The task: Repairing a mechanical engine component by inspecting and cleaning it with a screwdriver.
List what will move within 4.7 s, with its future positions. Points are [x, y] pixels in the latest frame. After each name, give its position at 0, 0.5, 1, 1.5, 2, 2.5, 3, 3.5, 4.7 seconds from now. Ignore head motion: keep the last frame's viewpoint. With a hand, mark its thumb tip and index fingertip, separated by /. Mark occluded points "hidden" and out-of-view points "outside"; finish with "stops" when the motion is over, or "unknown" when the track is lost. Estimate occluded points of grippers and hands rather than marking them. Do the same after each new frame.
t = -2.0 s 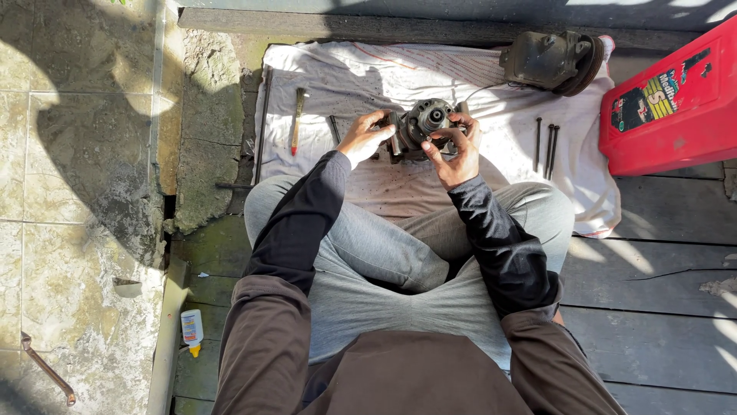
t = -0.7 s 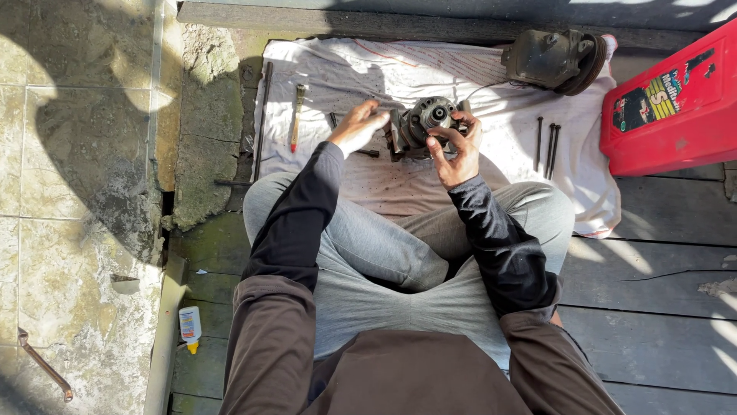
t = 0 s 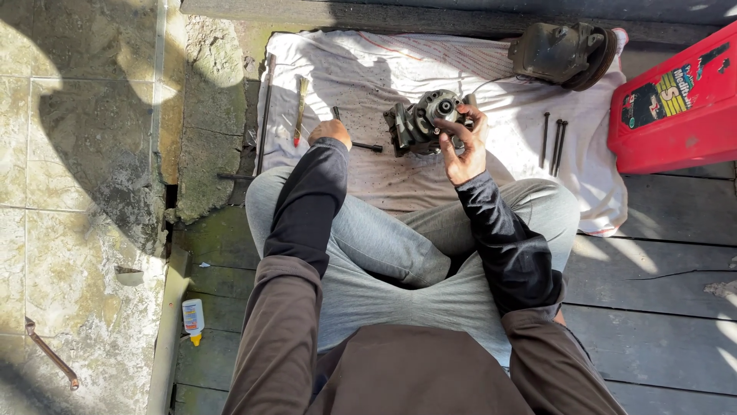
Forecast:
Y-shaped socket wrench: [347, 138] [346, 134] [339, 102] [364, 103] [374, 108] [355, 86] [351, 75] [345, 69] [413, 82]
left hand: [340, 135]/[337, 141] [336, 128]/[332, 130] [336, 111]/[321, 103] [375, 111]/[361, 116] [400, 118]/[384, 125] [366, 92]/[356, 93] [358, 86]/[368, 85] [355, 70]/[356, 72] [421, 102]/[419, 80]
right hand: [438, 133]/[435, 123] [427, 138]/[438, 128] [432, 134]/[433, 121] [427, 136]/[435, 129] [431, 133]/[429, 124] [433, 144]/[458, 108] [441, 145]/[460, 104] [433, 144]/[454, 100] [430, 146]/[459, 104]

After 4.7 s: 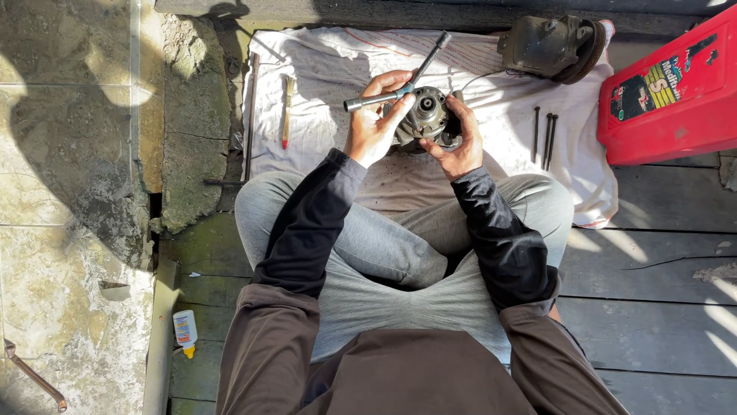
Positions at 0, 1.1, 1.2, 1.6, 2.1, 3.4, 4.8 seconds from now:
Y-shaped socket wrench: [404, 91] [420, 108] [414, 110] [416, 107] [431, 98] [435, 105] [416, 109]
left hand: [411, 100]/[408, 77] [409, 89]/[418, 85] [406, 86]/[415, 85] [433, 115]/[419, 58] [436, 117]/[425, 52] [406, 128]/[430, 130] [384, 110]/[410, 105]
right hand: [420, 143]/[449, 100] [421, 139]/[448, 101] [421, 148]/[446, 107] [422, 148]/[447, 105] [423, 142]/[449, 103] [412, 139]/[439, 98] [410, 133]/[436, 94]

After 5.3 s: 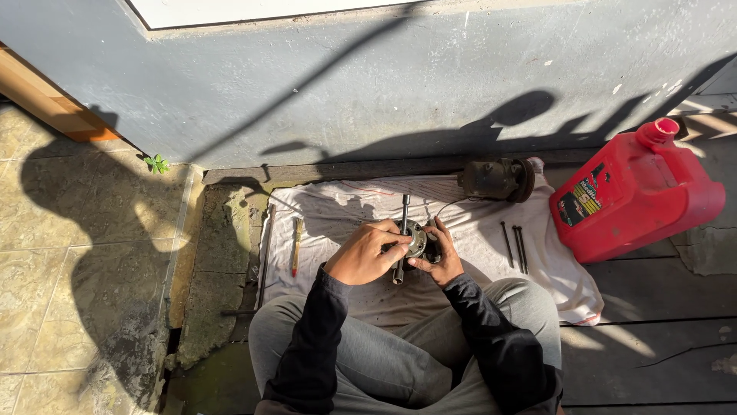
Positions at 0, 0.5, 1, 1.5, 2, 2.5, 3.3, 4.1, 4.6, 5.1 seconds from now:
left hand: [404, 248]/[409, 246] [378, 240]/[397, 232] [404, 249]/[411, 244] [397, 237]/[409, 241] [405, 260]/[410, 243] [405, 241]/[410, 242] [404, 240]/[404, 237] [388, 234]/[402, 227] [401, 252]/[403, 249] [396, 248]/[407, 232]

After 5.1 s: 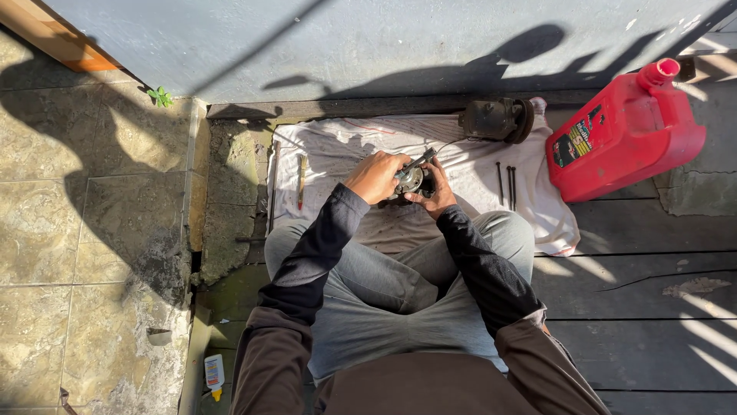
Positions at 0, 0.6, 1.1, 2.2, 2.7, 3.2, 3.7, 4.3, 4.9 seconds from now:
Y-shaped socket wrench: [409, 168] [401, 180] [392, 173] [397, 170] [401, 180] [397, 155] [400, 173] [385, 166] [400, 181]
left hand: [395, 180]/[406, 165] [397, 173]/[399, 176] [413, 192]/[397, 187] [408, 190]/[402, 181] [392, 171]/[407, 180] [394, 180]/[400, 145] [393, 169]/[403, 167] [420, 170]/[396, 187] [389, 176]/[404, 178]

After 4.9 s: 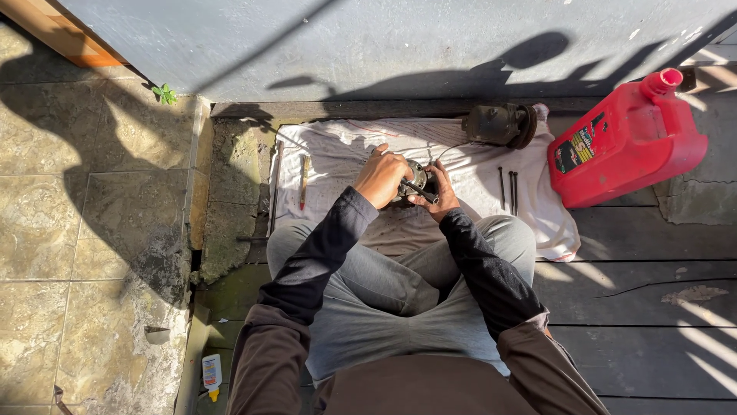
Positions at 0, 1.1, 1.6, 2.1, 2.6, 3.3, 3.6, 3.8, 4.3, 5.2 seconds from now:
Y-shaped socket wrench: [404, 182] [410, 179] [392, 168] [411, 176] [399, 170] [407, 173] [394, 164] [405, 166] [403, 174] [411, 174]
left hand: [393, 176]/[409, 179] [398, 174]/[411, 163] [424, 165]/[398, 171] [394, 186]/[413, 166] [412, 178]/[391, 173] [403, 174]/[411, 171] [427, 176]/[406, 190] [410, 187]/[412, 175] [401, 177]/[411, 188] [396, 177]/[413, 171]

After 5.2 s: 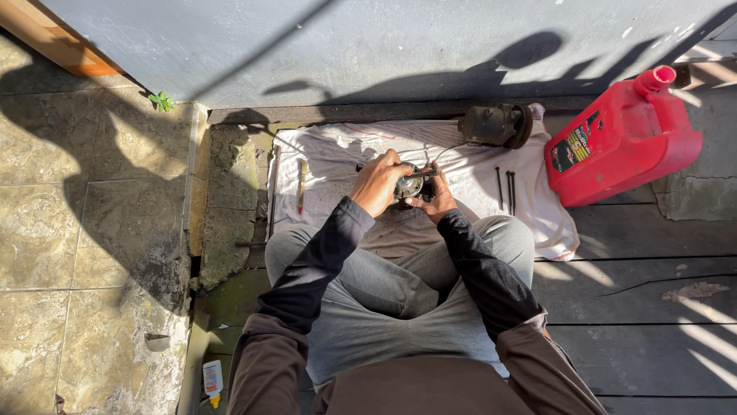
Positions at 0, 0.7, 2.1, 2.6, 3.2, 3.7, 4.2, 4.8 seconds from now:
Y-shaped socket wrench: [407, 176] [390, 173] [401, 184] [390, 177] [402, 180] [388, 170] [394, 174] [401, 186]
left hand: [392, 179]/[409, 173] [425, 189]/[410, 194] [395, 172]/[408, 163] [412, 189]/[391, 173] [399, 183]/[413, 182] [414, 175]/[396, 184] [418, 196]/[401, 186] [390, 185]/[405, 184]

